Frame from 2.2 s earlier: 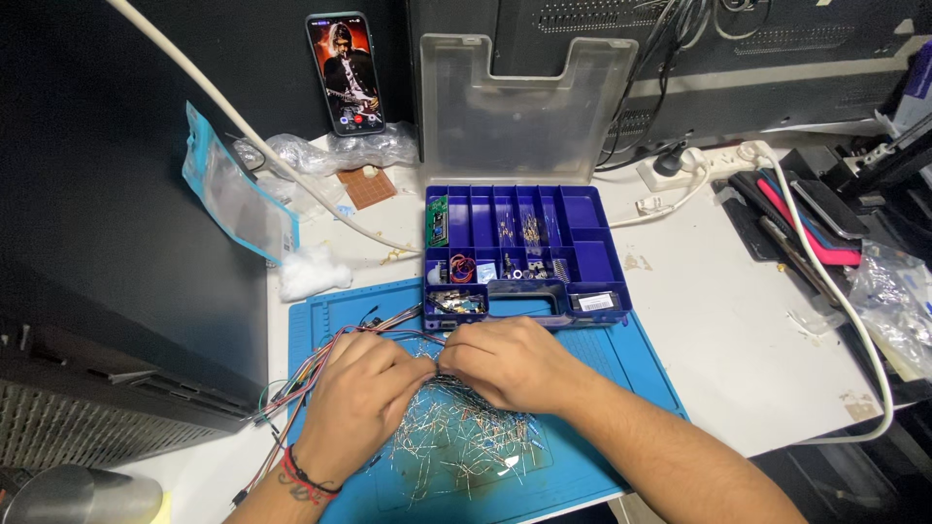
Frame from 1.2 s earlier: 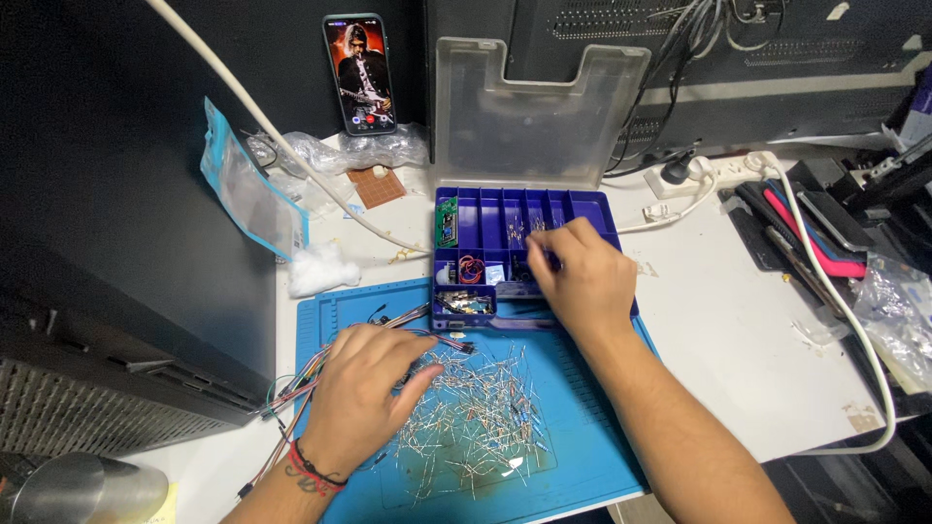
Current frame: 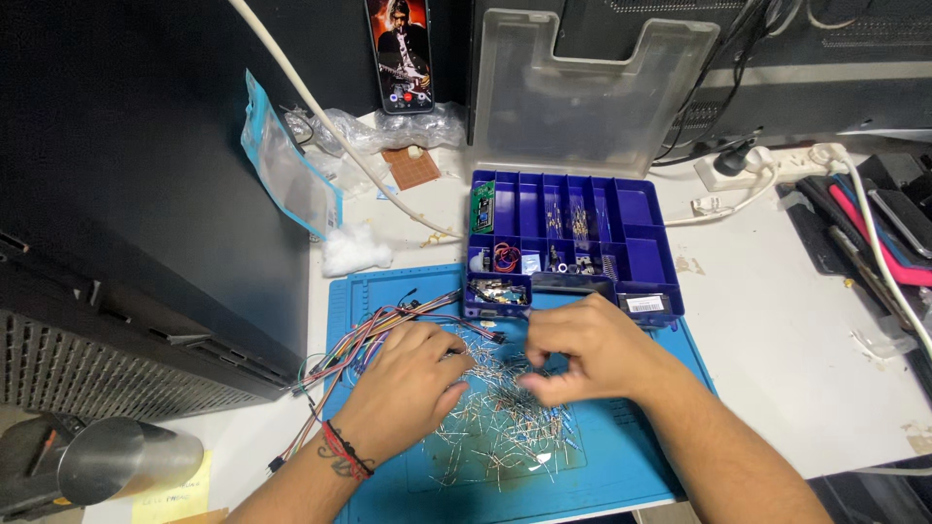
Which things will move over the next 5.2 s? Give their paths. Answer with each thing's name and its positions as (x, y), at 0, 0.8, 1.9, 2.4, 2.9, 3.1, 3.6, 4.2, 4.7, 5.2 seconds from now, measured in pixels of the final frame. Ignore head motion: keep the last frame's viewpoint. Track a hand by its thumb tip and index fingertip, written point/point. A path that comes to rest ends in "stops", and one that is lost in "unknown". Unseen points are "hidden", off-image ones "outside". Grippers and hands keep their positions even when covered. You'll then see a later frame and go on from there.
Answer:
thin silver component lead: hidden hidden hidden (483, 363) (626, 249) (649, 252) (644, 263) stops
left hand: (464, 388)/(468, 370) (459, 379)/(472, 365) (474, 375)/(476, 355) (479, 372)/(473, 370) (471, 363)/(472, 358) (474, 366)/(473, 360) (465, 386)/(486, 362) (448, 380)/(470, 365) (431, 352)/(447, 336) (423, 342)/(445, 325)
right hand: (520, 378)/(545, 369) (518, 359)/(514, 367) (517, 359)/(519, 356) (488, 360)/(491, 353) (632, 263)/(635, 245) (656, 257)/(653, 250) (549, 325)/(549, 315) (509, 388)/(496, 381) (502, 399)/(511, 401) (498, 388)/(496, 383)

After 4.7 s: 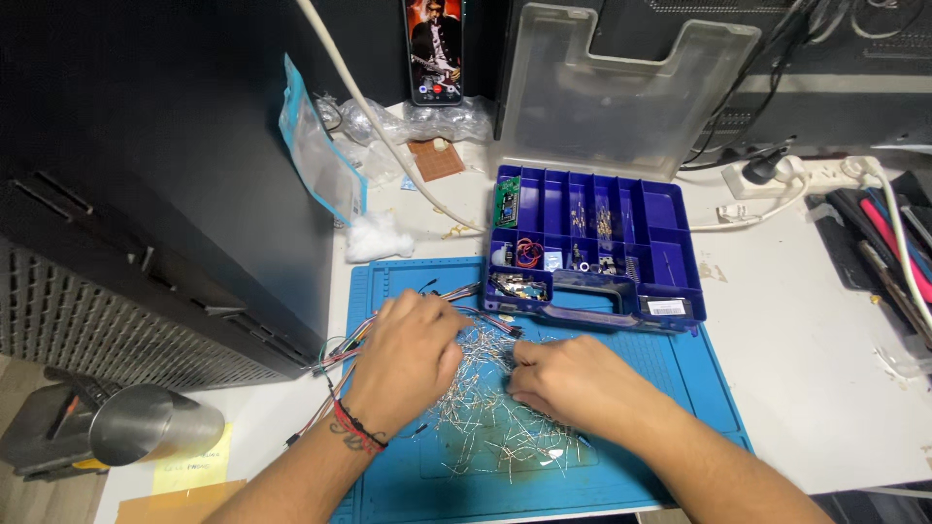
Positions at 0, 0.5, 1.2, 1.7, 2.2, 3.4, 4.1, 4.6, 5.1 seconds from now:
left hand: (451, 341)/(467, 327) (445, 331)/(467, 316) (467, 338)/(472, 325) (487, 350)/(490, 348) (491, 348)/(488, 346) (468, 357)/(473, 342) (442, 343)/(446, 337) (458, 336)/(451, 330) (493, 362)/(487, 341)
right hand: (518, 393)/(527, 395) (516, 381)/(514, 376) (513, 349)/(512, 341) (504, 355)/(509, 343) (511, 345)/(502, 337) (679, 213)/(678, 198) (485, 376)/(486, 368) (484, 367)/(491, 364) (494, 352)/(493, 348)

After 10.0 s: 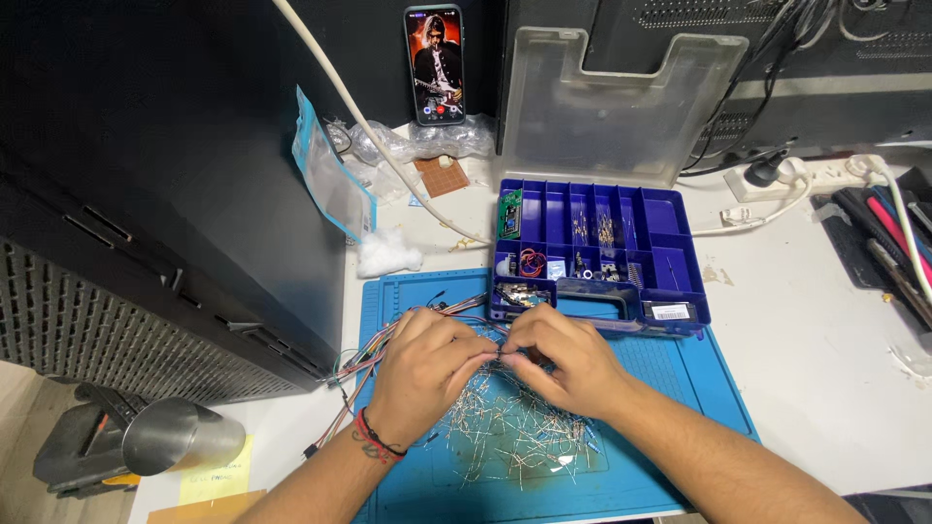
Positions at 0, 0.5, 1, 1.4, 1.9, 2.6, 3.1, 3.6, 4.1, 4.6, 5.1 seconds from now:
small wire-leaded component: (499, 352) (500, 357) (506, 348) (622, 240) hidden hidden hidden hidden hidden hidden hidden
left hand: (492, 354)/(494, 350) (492, 353)/(496, 355) (487, 349)/(493, 349) (495, 357)/(490, 340) (474, 357)/(486, 342) (486, 371)/(484, 374) (487, 349)/(485, 353) (481, 341)/(490, 342) (480, 342)/(490, 342) (482, 343)/(486, 345) (499, 354)/(494, 350)
right hand: (505, 356)/(509, 348) (508, 362)/(510, 356) (516, 350)/(517, 345) (636, 239)/(640, 242) (641, 232)/(653, 205) (522, 340)/(515, 324) (499, 388)/(511, 362) (498, 365)/(498, 344) (503, 360)/(502, 341) (504, 348)/(505, 342) (506, 349)/(507, 339)

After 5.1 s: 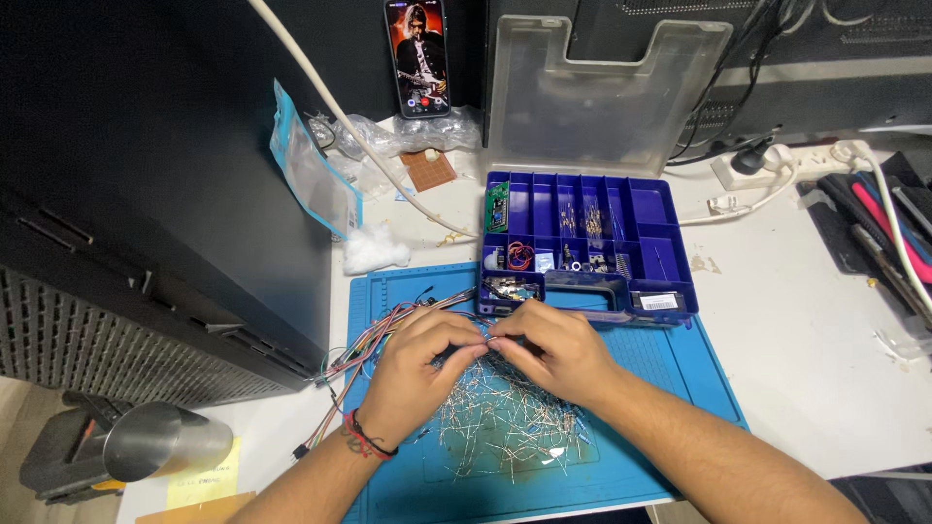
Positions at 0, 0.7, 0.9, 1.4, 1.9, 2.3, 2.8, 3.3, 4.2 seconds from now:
small wire-leaded component: (488, 342) (487, 342) (488, 341) (485, 343) (488, 343) (488, 343) (485, 347) (486, 350) (482, 363)
right hand: (493, 344)/(494, 334) (493, 343)/(498, 331) (493, 345)/(496, 336) (491, 345)/(498, 332) (495, 343)/(501, 337) (496, 342)/(502, 334) (498, 344)/(497, 344) (499, 347)/(495, 346) (485, 375)/(489, 352)

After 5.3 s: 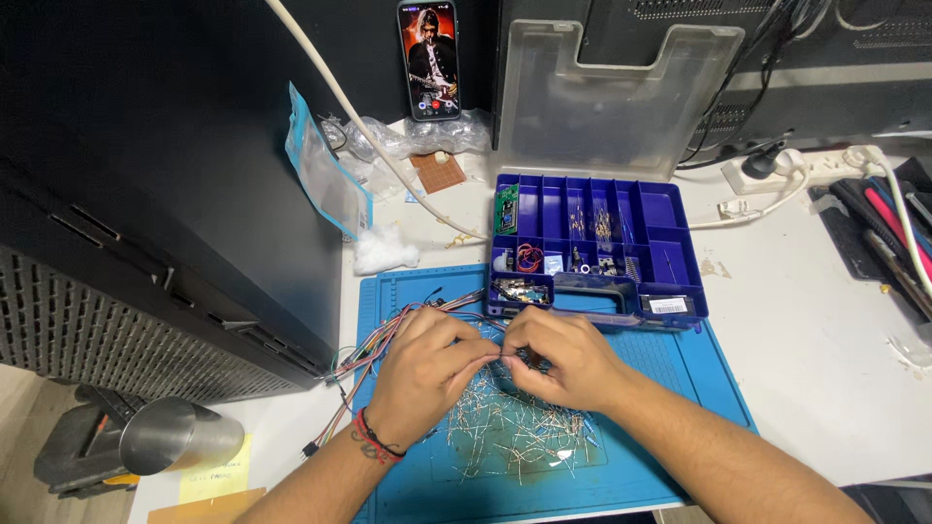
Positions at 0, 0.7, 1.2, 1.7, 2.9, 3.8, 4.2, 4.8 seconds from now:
small wire-leaded component: (501, 354) (502, 353) (500, 347) (526, 334) (617, 225) hidden hidden hidden
left hand: (493, 355)/(497, 352) (492, 356)/(494, 356) (486, 347)/(490, 347) (482, 345)/(487, 338) (489, 353)/(488, 337) (480, 382)/(485, 368) (488, 356)/(485, 357) (490, 354)/(494, 345)
right hand: (505, 355)/(509, 353) (508, 352)/(514, 351) (508, 348)/(512, 345) (532, 330)/(537, 333) (619, 228)/(631, 226) (521, 333)/(510, 318) (513, 351)/(505, 333) (504, 353)/(508, 348)

